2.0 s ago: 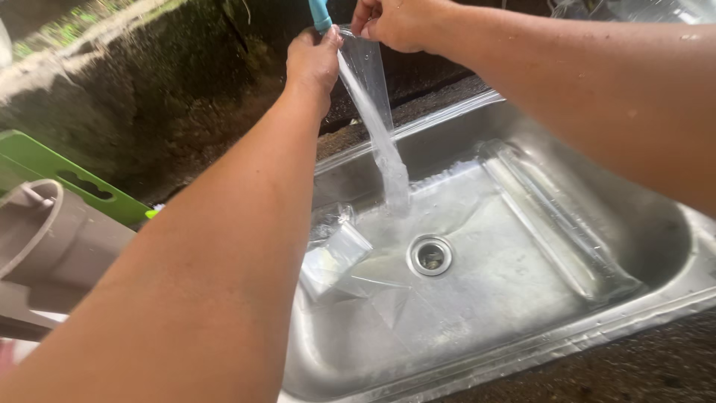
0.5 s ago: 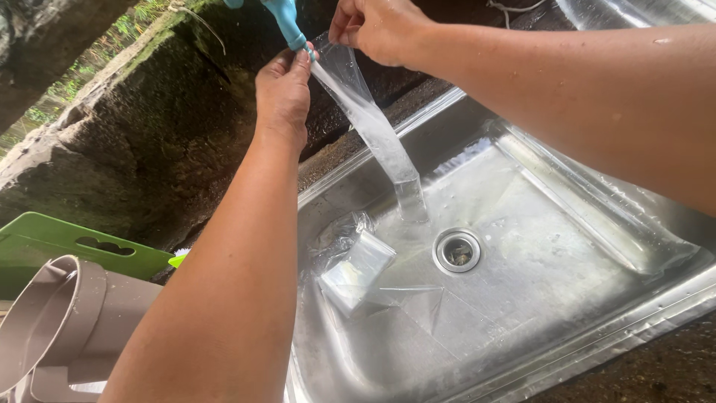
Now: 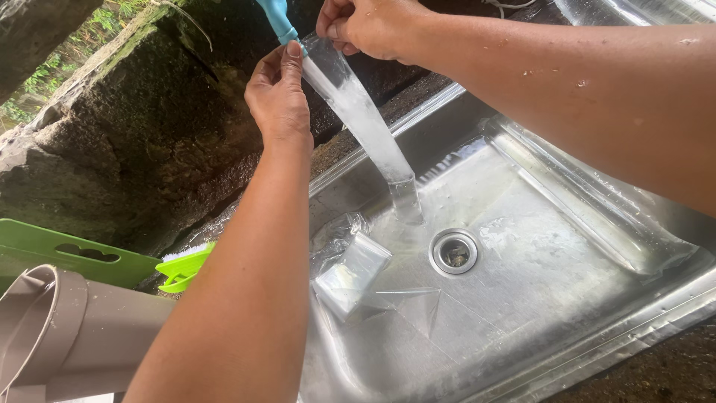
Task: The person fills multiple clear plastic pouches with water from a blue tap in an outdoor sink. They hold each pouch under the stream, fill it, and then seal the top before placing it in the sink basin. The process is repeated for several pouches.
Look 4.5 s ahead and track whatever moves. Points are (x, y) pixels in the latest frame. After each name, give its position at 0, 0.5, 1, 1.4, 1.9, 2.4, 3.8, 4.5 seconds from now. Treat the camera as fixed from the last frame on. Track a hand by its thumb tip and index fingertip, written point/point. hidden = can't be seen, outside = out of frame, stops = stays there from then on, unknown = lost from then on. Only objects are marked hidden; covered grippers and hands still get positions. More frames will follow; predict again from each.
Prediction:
long clear plastic pouch: (368, 127) (368, 123) (361, 123) (383, 172) (387, 183) (375, 142) (388, 142) (474, 216)
left hand: (295, 44)/(294, 48) (301, 53)/(296, 50) (304, 49)/(295, 45) (285, 41)/(284, 43) (281, 52)/(290, 45) (310, 66)/(305, 65) (357, 55)/(366, 46) outside/(432, 12)
right hand: (330, 33)/(327, 36) (331, 27)/(329, 33) (326, 12)/(335, 35) (227, 43)/(245, 53) (218, 51)/(208, 36) (231, 63)/(229, 30) (336, 57)/(331, 48) (435, 142)/(362, 132)

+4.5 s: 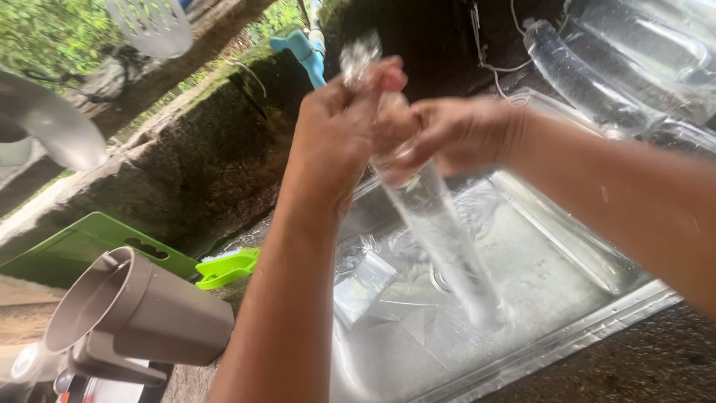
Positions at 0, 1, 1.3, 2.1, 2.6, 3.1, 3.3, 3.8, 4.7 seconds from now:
long clear plastic pouch: (427, 207) (358, 262) (366, 291) (413, 304) (420, 292) (396, 283) (386, 278) (369, 270) (372, 256)
left hand: (377, 71)/(402, 82) (374, 235)/(368, 257) (364, 229)/(352, 232) (382, 262)/(396, 246) (401, 241)/(403, 251) (389, 229)/(379, 234) (378, 227)/(366, 228) (337, 214)/(338, 212) (346, 205)/(346, 209)
right hand: (400, 155)/(362, 151) (351, 245)/(346, 242) (341, 230)/(337, 232) (392, 218)/(397, 218) (377, 220)/(380, 231) (384, 245)/(369, 228) (364, 235)/(358, 221) (343, 205)/(356, 211) (348, 207)/(352, 201)

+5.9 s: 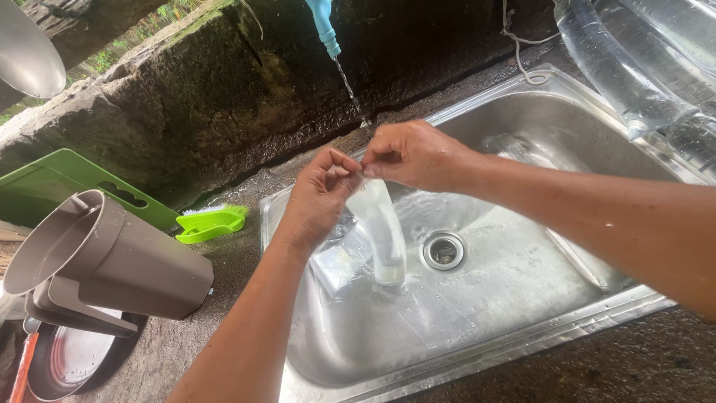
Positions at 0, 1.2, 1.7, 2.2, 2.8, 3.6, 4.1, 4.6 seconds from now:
long clear plastic pouch: (380, 227) (399, 228) (446, 191) (505, 184) (464, 220) (427, 217) (540, 244) (496, 219)
long clear plastic pouch: (414, 305) (414, 305) (414, 305) (414, 305) (414, 305) (435, 321) (389, 279) (382, 217)
left hand: (361, 175)/(355, 172) (410, 159)/(395, 161) (445, 135)/(428, 144) (467, 255)/(434, 240) (458, 345)/(437, 315) (462, 354)/(455, 338) (372, 279)/(368, 281) (374, 210)/(383, 214)
right hand: (369, 176)/(372, 170) (400, 144)/(396, 154) (468, 145)/(475, 125) (510, 161)/(515, 166) (506, 251)/(501, 214) (447, 229)/(413, 196) (504, 222)/(476, 218) (452, 261)/(431, 192)

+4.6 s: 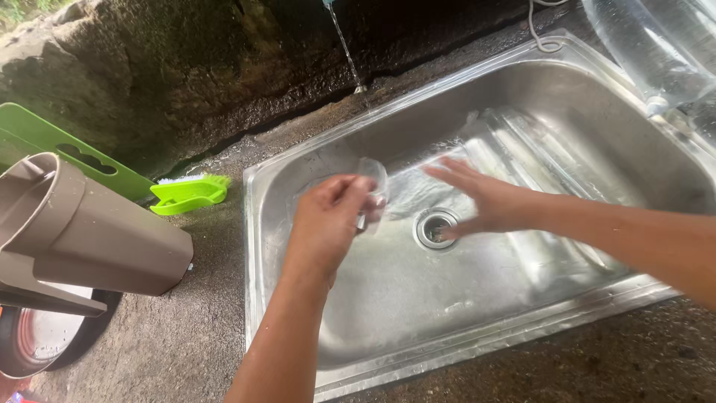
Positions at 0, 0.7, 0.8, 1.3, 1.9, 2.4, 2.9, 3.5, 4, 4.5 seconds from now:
long clear plastic pouch: (492, 196) (393, 196) (393, 196) (393, 196) (393, 196) (393, 196) (393, 196) (408, 171) (454, 175) (533, 203)
long clear plastic pouch: (373, 190) (248, 192) (254, 196) (328, 220) (318, 122) (342, 107) (367, 79) (372, 91) (377, 97) (381, 104)
left hand: (364, 184)/(374, 188) (39, 175)/(67, 188) (44, 182)/(71, 194) (284, 141)/(289, 150) (323, 34)/(313, 39) outside/(305, 8) unknown
right hand: (444, 239)/(424, 167) (446, 181)/(436, 172) (451, 177)/(440, 167) (430, 133)/(437, 145) (354, 21)/(362, 29) (375, 2)/(372, 12) (408, 41)/(417, 43) (405, 173)/(415, 153) (430, 183)/(450, 174) (516, 222)/(500, 187)

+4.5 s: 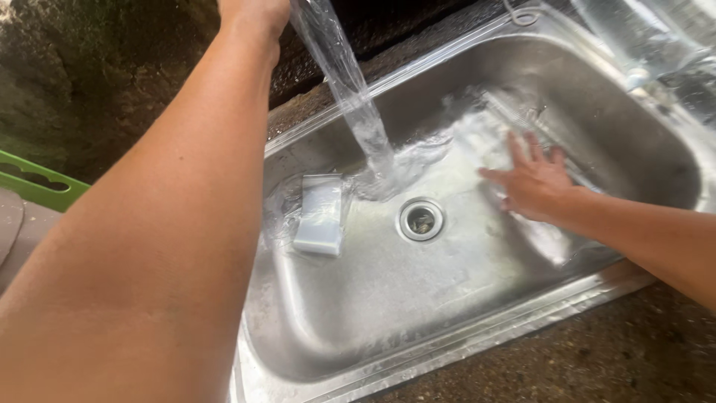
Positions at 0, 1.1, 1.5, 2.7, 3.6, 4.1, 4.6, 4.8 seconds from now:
long clear plastic pouch: (515, 185) (495, 185) (496, 191) (477, 171) stops
long clear plastic pouch: (347, 87) (344, 82) (341, 69) (336, 63) (333, 61) (340, 67) (353, 105) (353, 105)
right hand: (498, 202)/(480, 166) (502, 245)/(469, 189) (460, 193)/(455, 147) outside outside outside outside outside

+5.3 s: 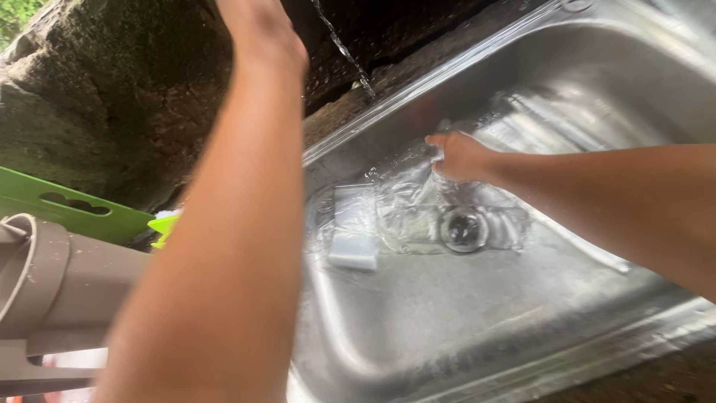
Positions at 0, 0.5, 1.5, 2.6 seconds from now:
long clear plastic pouch: (447, 218) (413, 197) (359, 114) (385, 115)
left hand: outside (319, 88)/(328, 103) outside (349, 57)/(358, 53)
right hand: (439, 163)/(434, 136) (381, 139)/(385, 138) (326, 26)/(340, 41) (377, 31)/(379, 24)

